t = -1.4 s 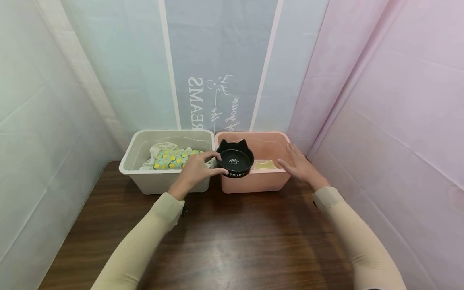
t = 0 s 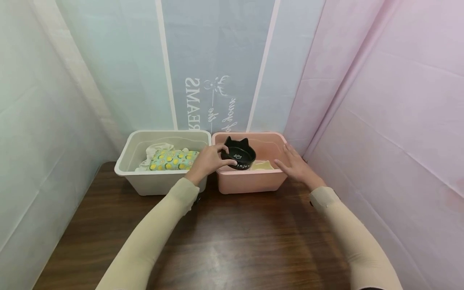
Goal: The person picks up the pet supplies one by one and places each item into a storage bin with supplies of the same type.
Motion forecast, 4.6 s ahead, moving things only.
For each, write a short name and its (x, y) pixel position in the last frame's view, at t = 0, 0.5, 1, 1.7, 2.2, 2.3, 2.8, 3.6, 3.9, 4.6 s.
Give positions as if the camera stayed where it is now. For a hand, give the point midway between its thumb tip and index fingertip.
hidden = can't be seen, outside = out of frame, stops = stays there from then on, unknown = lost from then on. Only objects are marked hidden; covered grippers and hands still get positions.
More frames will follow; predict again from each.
black cat-eared pet bowl: (238, 155) (239, 156) (240, 158) (240, 163) (239, 165) stops
left hand: (235, 160) (237, 160) (240, 162) (242, 168) (240, 170) (239, 170) (236, 169) (231, 166) (232, 166) (242, 165)

